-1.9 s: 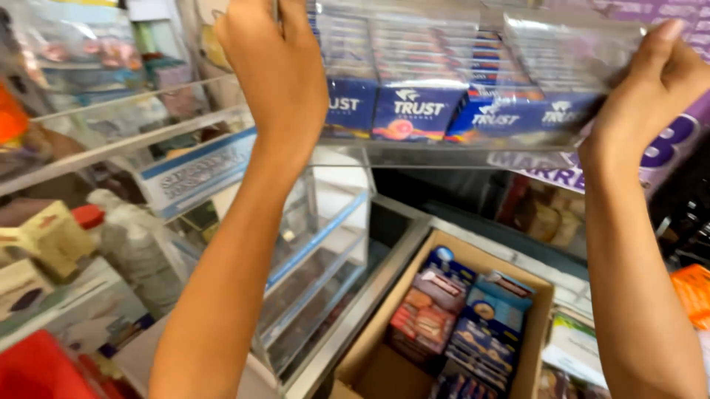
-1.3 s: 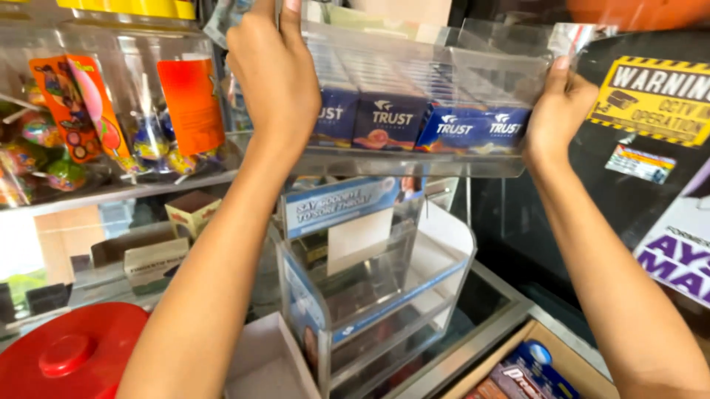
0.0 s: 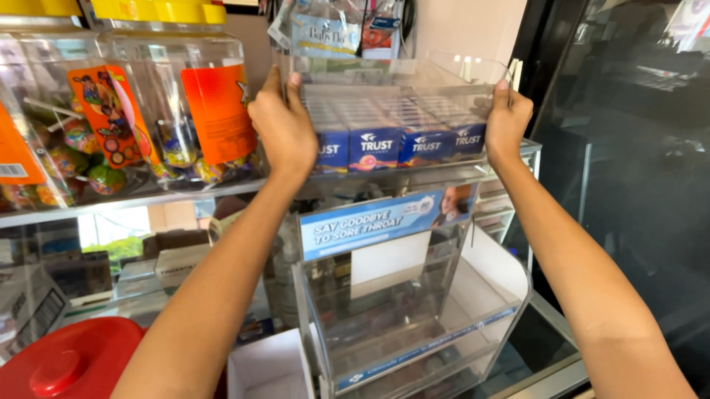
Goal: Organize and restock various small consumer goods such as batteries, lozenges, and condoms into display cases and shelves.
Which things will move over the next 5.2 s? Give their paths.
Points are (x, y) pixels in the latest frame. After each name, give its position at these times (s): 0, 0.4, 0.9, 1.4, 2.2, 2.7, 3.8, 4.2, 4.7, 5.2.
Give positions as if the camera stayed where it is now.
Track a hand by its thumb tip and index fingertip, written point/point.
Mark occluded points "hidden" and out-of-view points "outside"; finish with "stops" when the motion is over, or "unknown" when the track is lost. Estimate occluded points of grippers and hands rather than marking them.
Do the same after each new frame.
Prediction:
left hand: (293, 73)/(278, 67) (306, 74)/(287, 66) (316, 74)/(298, 64) (325, 79)/(299, 63) (337, 82)/(298, 61) (332, 83)/(292, 61) (330, 87)/(289, 62) (331, 87)/(290, 65) stops
right hand: (503, 80)/(486, 98) (498, 80)/(483, 100) (497, 76)/(483, 90) (499, 80)/(488, 101) (501, 82)/(489, 99) (470, 98)/(472, 90) (419, 128)/(422, 123) (421, 125)/(422, 121) (476, 108)/(481, 75) (460, 123)/(464, 122)

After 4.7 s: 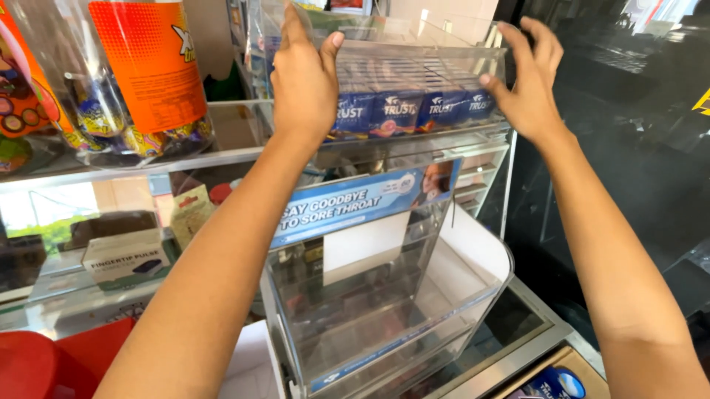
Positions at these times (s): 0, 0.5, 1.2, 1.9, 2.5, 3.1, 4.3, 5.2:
clear acrylic tray of Trust condom packs: (402, 80) (403, 84) (401, 80) (388, 80) (396, 76) (400, 77) (388, 90) (388, 90)
left hand: (336, 34)/(285, 1) (338, 34)/(291, 6) (340, 35)/(282, 2) (330, 25)/outside (334, 46)/(294, 1) (343, 43)/outside (346, 58)/(298, 13) (318, 196)/(309, 182)
right hand: (497, 73)/(510, 32) (477, 90)/(483, 88) (489, 83)/(493, 50) (515, 73)/(521, 33) (451, 41)/(452, 47) (521, 53)/(529, 41) (566, 58)/(571, 31) (483, 227)/(475, 190)

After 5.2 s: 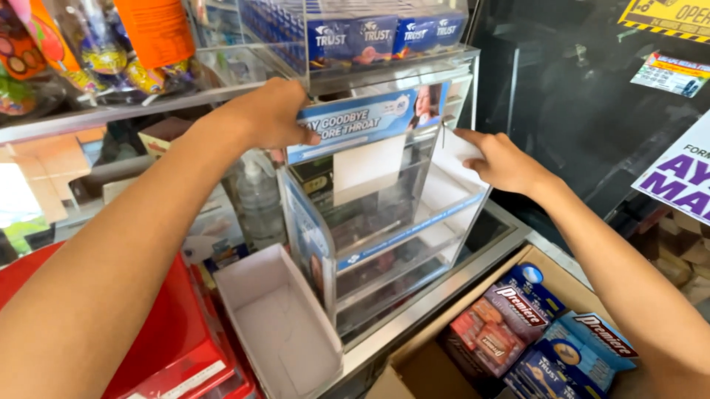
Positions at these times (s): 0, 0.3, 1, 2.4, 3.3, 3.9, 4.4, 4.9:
tiered acrylic display stand with blue sore throat sign: (375, 205) (377, 210) (389, 205) (383, 196) (384, 213) (382, 219) (381, 220) (394, 209)
Energizer battery pack: hidden hidden hidden hidden hidden hidden (491, 162) (549, 265)
thin wire hook: (444, 135) (444, 135) (444, 135) (444, 135) (444, 135) (472, 142) (511, 121) (573, 199)
left hand: (315, 142)/(304, 131) (317, 146)/(301, 135) (309, 146)/(293, 136) (309, 147)/(297, 133) (319, 146)/(305, 133) (320, 153)/(317, 133) (318, 153)/(311, 135) (392, 138)/(383, 103)
right hand: (465, 163)/(456, 130) (493, 158)/(483, 154) (490, 217)/(490, 210) (455, 195)/(461, 178) (465, 175)/(455, 169) (471, 153)/(466, 136) (516, 113)/(514, 116) (572, 181)/(571, 185)

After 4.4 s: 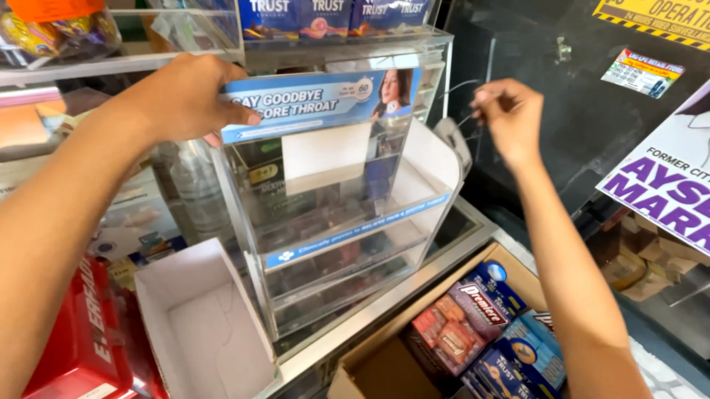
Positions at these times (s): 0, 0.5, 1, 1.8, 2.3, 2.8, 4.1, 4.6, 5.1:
Energizer battery pack: (453, 144) (502, 251) (416, 268) (427, 254) (435, 248) (418, 248) hidden hidden hidden
Energizer battery pack: hidden hidden hidden (433, 165) (480, 177) (443, 273) (432, 256) (422, 261) (415, 263)
thin wire hook: (464, 94) (513, 176) (425, 218) (425, 218) hidden hidden (425, 218) (421, 221) (418, 226)
left hand: (258, 122)/(253, 103) (335, 106)/(324, 65) (431, 200)/(431, 200) (426, 219)/(418, 213) (449, 209)/(450, 192) (438, 219)/(441, 216) (410, 212)/(450, 215) (412, 209)/(442, 210) (425, 216)/(442, 216)
right hand: (480, 93)/(477, 97) (529, 165)/(527, 169) (431, 210)/(428, 209) (423, 190)/(443, 168) (468, 192)/(491, 177) (447, 295)/(477, 247) (423, 187)/(432, 165) (437, 180)/(437, 176) (496, 255)/(502, 270)

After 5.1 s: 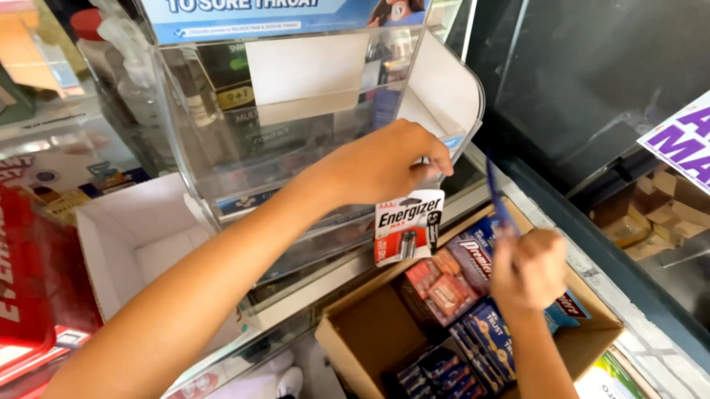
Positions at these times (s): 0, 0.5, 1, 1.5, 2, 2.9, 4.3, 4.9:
blue Wellspring melatonin pouch: (497, 199) (409, 242) (420, 234) (406, 234) (426, 227) (390, 251) (375, 267) (369, 250)
blue Wellspring melatonin pouch: hidden hidden hidden hidden hidden (449, 233) (429, 253) (404, 243)
thin wire hook: (415, 183) (416, 180) (417, 176) (419, 173) (430, 161) hidden hidden hidden
left hand: (425, 172)/(446, 174) (410, 199)/(411, 196) (416, 195)/(413, 198) (428, 151)/(453, 122) (441, 149)/(449, 136) (434, 203)/(423, 181) (414, 182)/(413, 185) (415, 144)/(437, 123)
right hand: (503, 223)/(508, 241) (388, 269)/(389, 270) (370, 261)/(380, 260) (449, 135)/(450, 126) (397, 146)/(393, 137) (444, 266)/(431, 223) (428, 284)/(469, 273) (430, 231)/(452, 215)

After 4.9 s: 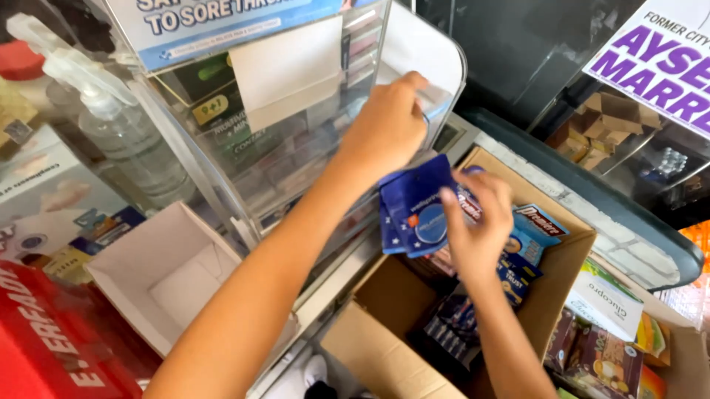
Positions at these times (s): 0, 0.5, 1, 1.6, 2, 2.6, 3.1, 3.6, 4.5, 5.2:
tiered acrylic display stand with blue sore throat sign: (294, 127) (294, 127) (294, 127) (294, 127) (338, 119) (344, 110) (440, 78) (485, 64) (488, 65) (498, 66)
blue Wellspring melatonin pouch: (390, 222) (424, 205) (512, 93) hidden hidden hidden hidden hidden hidden hidden
blue Wellspring melatonin pouch: (424, 207) (459, 193) (527, 90) hidden hidden hidden hidden hidden hidden hidden
thin wire hook: hidden (491, 82) outside outside (407, 6) hidden hidden hidden hidden hidden
left hand: (416, 110)/(433, 86) (401, 96)/(413, 85) (416, 104)/(423, 99) (436, 128)/(432, 111) (353, 115)/(326, 50) (270, 139)/(274, 24) (380, 70)/(409, 2) (423, 58)/outside (418, 36)/outside (420, 36)/(454, 0)
right hand: (444, 191)/(464, 171) (484, 100)/(483, 106) (526, 1)/(525, 2) (415, 14)/(410, 13) (417, 2)/(422, 17) (443, 41)/(450, 32) (535, 36)/(549, 32) (575, 37)/(587, 31) (587, 43)/(601, 39) (617, 32)/(620, 42)

